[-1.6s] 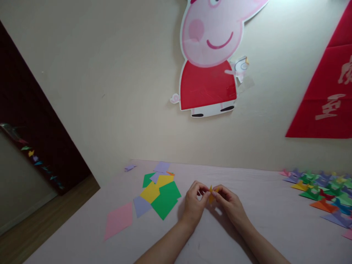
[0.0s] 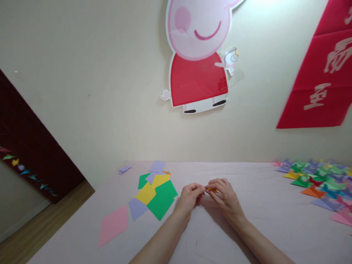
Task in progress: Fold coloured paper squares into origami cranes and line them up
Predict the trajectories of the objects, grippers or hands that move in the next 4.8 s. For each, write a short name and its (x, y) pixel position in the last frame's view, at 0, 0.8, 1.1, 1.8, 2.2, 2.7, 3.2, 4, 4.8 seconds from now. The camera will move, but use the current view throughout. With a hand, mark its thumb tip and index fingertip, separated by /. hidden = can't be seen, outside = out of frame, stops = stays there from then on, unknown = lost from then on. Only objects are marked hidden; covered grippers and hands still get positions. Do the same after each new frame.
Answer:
yellow origami crane: (211, 189) (212, 189) (214, 187) (214, 188) (215, 196) (213, 193) (207, 190) (207, 190) (207, 185)
right hand: (207, 189)/(206, 191) (208, 188)/(208, 192) (209, 186)/(209, 191) (208, 187)/(208, 191) (209, 187)/(210, 192) (208, 186)/(209, 191) (210, 185)/(212, 184) (208, 188)/(210, 191) (207, 187)/(208, 190)

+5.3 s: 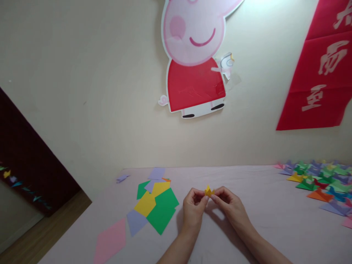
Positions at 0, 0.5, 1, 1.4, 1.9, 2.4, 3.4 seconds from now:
yellow origami crane: (208, 191) (211, 195) (210, 200) (212, 201) (213, 201) (211, 202) (214, 201)
left hand: (209, 196)/(205, 197) (209, 201)/(202, 196) (214, 205)/(213, 210) (216, 207)/(214, 213) (214, 201)/(214, 208) (217, 204)/(213, 210) (215, 204)/(216, 210)
right hand: (211, 195)/(214, 198) (209, 198)/(211, 200) (212, 197)/(214, 203) (213, 195)/(214, 204) (214, 197)/(215, 201) (217, 199)/(217, 204) (218, 199)/(217, 207)

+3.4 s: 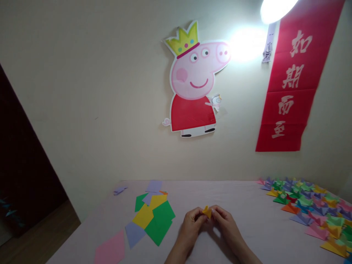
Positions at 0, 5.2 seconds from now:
yellow origami crane: (207, 212) outside
lavender paper square: (154, 186) (174, 182)
left hand: (208, 215)/(208, 220) (171, 186)/(169, 185)

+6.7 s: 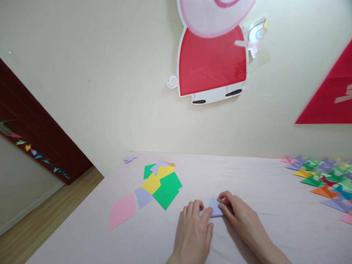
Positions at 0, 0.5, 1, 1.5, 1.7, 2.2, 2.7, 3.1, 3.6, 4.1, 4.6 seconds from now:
lavender paper square: (214, 208) (215, 206) (215, 207) (215, 207) (216, 206) (217, 208) (215, 212) (216, 215) (217, 210) (218, 212) (220, 212)
left hand: (210, 225)/(214, 212) (233, 251)/(217, 214) (233, 250)/(218, 214) (233, 247)/(219, 213) (233, 247)/(218, 214) (215, 247)/(202, 215) (221, 253)/(212, 205) (233, 262)/(218, 218) (206, 218)/(210, 203) (214, 224)/(216, 207) (238, 263)/(223, 218)
right hand: (222, 205)/(220, 203) (221, 204)/(219, 204) (221, 203)/(219, 205) (221, 209)/(218, 205) (223, 211)/(220, 204) (239, 208)/(231, 203) (223, 213)/(216, 218) (236, 222)/(224, 222) (225, 214)/(226, 224) (228, 211)/(224, 210) (227, 211)/(221, 212)

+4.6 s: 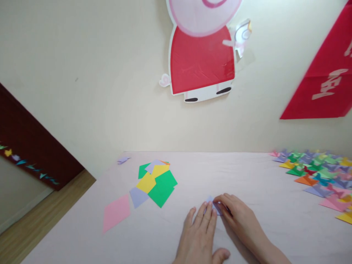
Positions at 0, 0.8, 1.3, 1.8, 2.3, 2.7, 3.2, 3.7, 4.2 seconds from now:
left hand: (231, 251)/(217, 211) (233, 251)/(217, 213) (221, 251)/(207, 212) (207, 240)/(198, 207) (212, 236)/(211, 197) (218, 243)/(212, 204) (215, 227)/(214, 210) (210, 223)/(213, 213) (209, 227)/(214, 215)
right hand: (220, 204)/(215, 206) (221, 203)/(214, 204) (217, 210)/(214, 205) (231, 209)/(220, 199) (228, 215)/(220, 216) (223, 205)/(225, 212) (220, 203)/(222, 207) (219, 203)/(214, 199) (219, 203)/(214, 205)

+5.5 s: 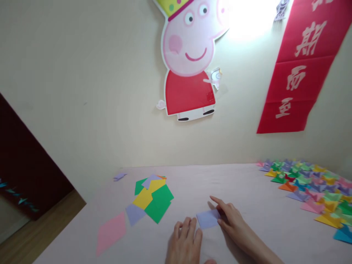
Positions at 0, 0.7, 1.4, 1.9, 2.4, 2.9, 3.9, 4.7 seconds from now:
lavender paper square: (209, 219) (212, 215) (212, 223) (207, 219) (208, 221) (208, 221) (211, 220) (204, 200)
left hand: (213, 259)/(199, 230) (207, 215)/(211, 216) (200, 238)/(206, 238) (208, 240)/(212, 229) (208, 242)/(213, 230) (208, 242)/(212, 231) (210, 241)/(206, 230) (198, 214)/(193, 187)
right hand: (222, 221)/(211, 198) (225, 232)/(213, 231) (225, 237)/(221, 236) (215, 214)/(216, 218) (213, 214)/(210, 215) (213, 214)/(210, 219) (216, 224)/(208, 216) (210, 201)/(206, 196)

